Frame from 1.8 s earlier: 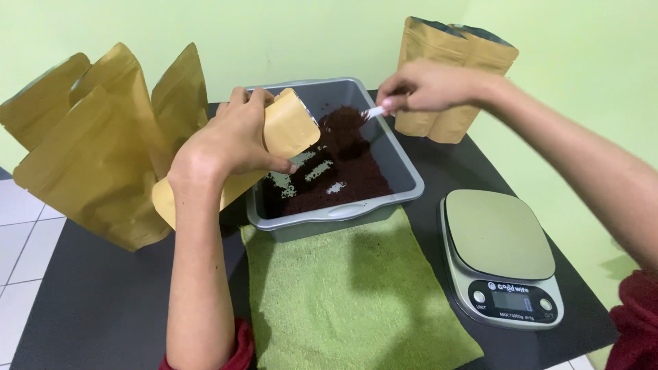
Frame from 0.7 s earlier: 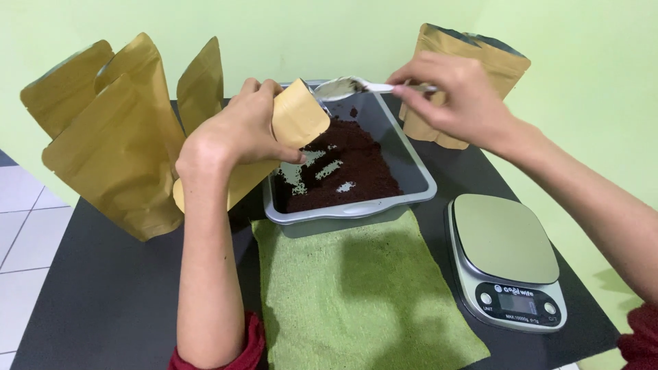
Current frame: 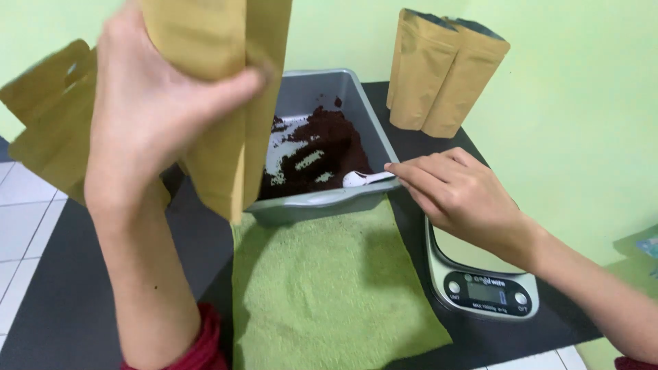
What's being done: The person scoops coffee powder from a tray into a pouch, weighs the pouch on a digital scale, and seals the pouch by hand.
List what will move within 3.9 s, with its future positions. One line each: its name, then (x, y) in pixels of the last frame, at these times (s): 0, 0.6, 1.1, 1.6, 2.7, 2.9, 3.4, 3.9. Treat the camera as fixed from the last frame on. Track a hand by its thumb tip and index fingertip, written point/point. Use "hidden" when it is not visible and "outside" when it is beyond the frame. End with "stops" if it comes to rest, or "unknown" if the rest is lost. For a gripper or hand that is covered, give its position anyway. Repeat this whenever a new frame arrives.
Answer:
brown kraft paper pouch: (226, 77) (334, 172) (390, 196) (381, 226) (420, 214) (522, 196) (533, 171) (528, 164)
white plastic spoon: (380, 177) (417, 172) stops
left hand: (258, 68)/(226, 36) (375, 179)/(333, 136) (422, 220)/(330, 138) (323, 232)/(332, 233) (368, 253)/(372, 242) (456, 229)/(460, 223) (489, 188)/(487, 181) outside/(456, 358)
right hand: (406, 182)/(390, 169) (422, 242)/(405, 222) (407, 249)/(401, 248) (401, 264)/(403, 260) (460, 253)/(451, 253) (544, 233)/(540, 234) (558, 202)/(560, 206) (562, 239)/(564, 219)

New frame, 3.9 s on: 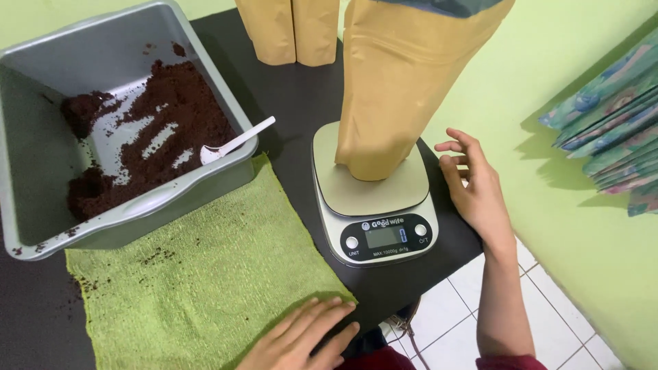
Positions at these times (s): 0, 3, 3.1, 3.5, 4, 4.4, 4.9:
brown kraft paper pouch: (401, 82) hidden (319, 157) (60, 209) outside outside outside
white plastic spoon: (239, 140) (239, 140) (239, 140) (239, 140) (239, 140) (227, 143) (73, 179)
left hand: (341, 349)/(358, 326) outside/(151, 311) outside/(115, 305) outside outside outside outside

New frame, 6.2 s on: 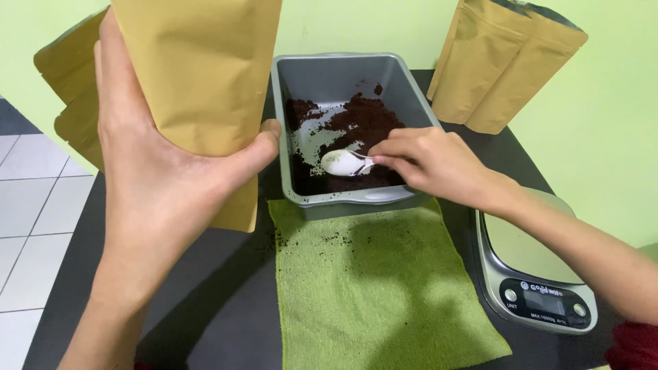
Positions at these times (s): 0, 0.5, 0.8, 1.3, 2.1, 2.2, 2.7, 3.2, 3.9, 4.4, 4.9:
brown kraft paper pouch: (204, 82) (202, 96) (237, 88) (257, 91) (291, 96) (292, 95) (303, 127) (308, 134) (292, 121) (299, 122) (301, 122)
white plastic spoon: (370, 161) (373, 161) (395, 100) (396, 119) (354, 165) (359, 162) (422, 119) (436, 87) (422, 53) (378, 146) (379, 142)
left hand: (266, 127)/(154, 4) (278, 109)/(160, 19) (293, 124)/(192, 25) (298, 139)/(219, 40) (308, 153)/(253, 59) (308, 155)/(255, 63) (297, 178)/(282, 88) (291, 184)/(293, 103) (296, 172)/(266, 91) (300, 171)/(274, 92) (299, 173)/(273, 91)
right hand: (378, 161)/(369, 159) (387, 159)/(374, 156) (413, 104)/(411, 105) (410, 111)/(410, 112) (361, 160)/(358, 173) (366, 158)/(362, 169) (426, 118)/(422, 126) (443, 82)/(442, 98) (431, 59)/(430, 58) (392, 152)/(389, 148) (389, 140)/(383, 150)

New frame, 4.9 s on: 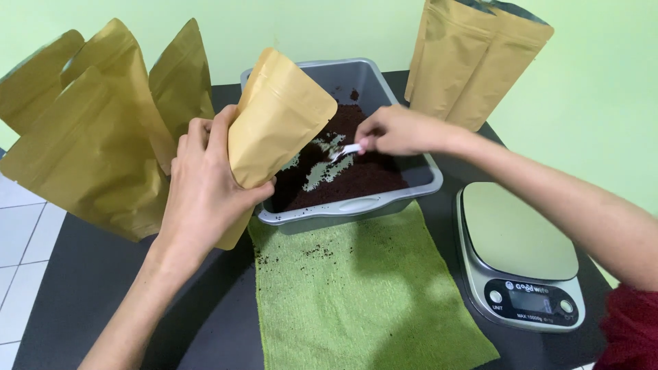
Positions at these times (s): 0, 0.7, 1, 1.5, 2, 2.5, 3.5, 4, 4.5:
brown kraft paper pouch: (267, 136) (272, 139) (268, 139) (208, 116) (281, 218) (417, 256) (416, 259) (409, 267) (422, 269)
white plastic spoon: (352, 149) (339, 91) (343, 89) (432, 165) (404, 173) (379, 190) (457, 187) stops
left hand: (270, 187)/(235, 107) (270, 192)/(243, 110) (269, 189)/(236, 108) (243, 167)/(161, 72) (336, 279)/(254, 211) (433, 327)/(362, 213) (365, 238)/(377, 233) (366, 282)/(370, 267) (384, 280)/(386, 271)
right hand: (363, 145)/(358, 155) (350, 90)/(350, 95) (357, 83)/(356, 75) (451, 164)/(450, 154) (422, 172)/(425, 167) (387, 148)/(397, 150) (439, 313)/(446, 317) (452, 300)/(442, 289) (460, 307)/(453, 295)

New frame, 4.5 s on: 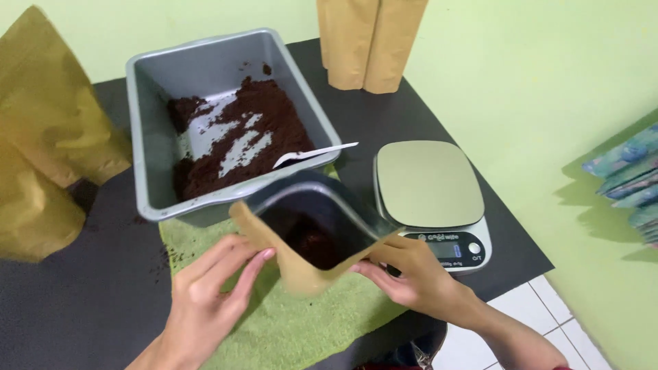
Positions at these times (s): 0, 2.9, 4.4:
brown kraft paper pouch: (314, 238) (466, 123) (300, 253)
left hand: (271, 256)/(273, 247) (323, 350)/(330, 352) (304, 282)/(289, 234)
right hand: (356, 268)/(350, 257) (488, 150)/(494, 145) (310, 285)/(295, 271)

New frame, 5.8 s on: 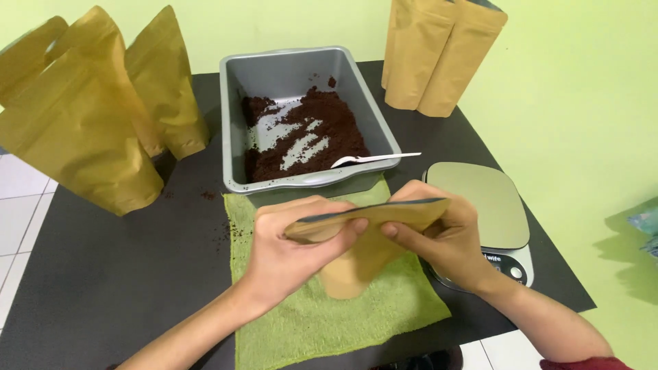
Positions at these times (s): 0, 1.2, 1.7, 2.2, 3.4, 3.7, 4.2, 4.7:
brown kraft paper pouch: (362, 242) (377, 272) (346, 286) (361, 289) (392, 271) (229, 250) (30, 188) (49, 206)
right hand: (385, 226)/(385, 217) (413, 312)/(384, 310) (397, 313)/(392, 309) (406, 329)/(388, 316) (445, 271)/(420, 247) (466, 208)/(460, 210) (463, 186)/(461, 195) (447, 188)/(442, 193)

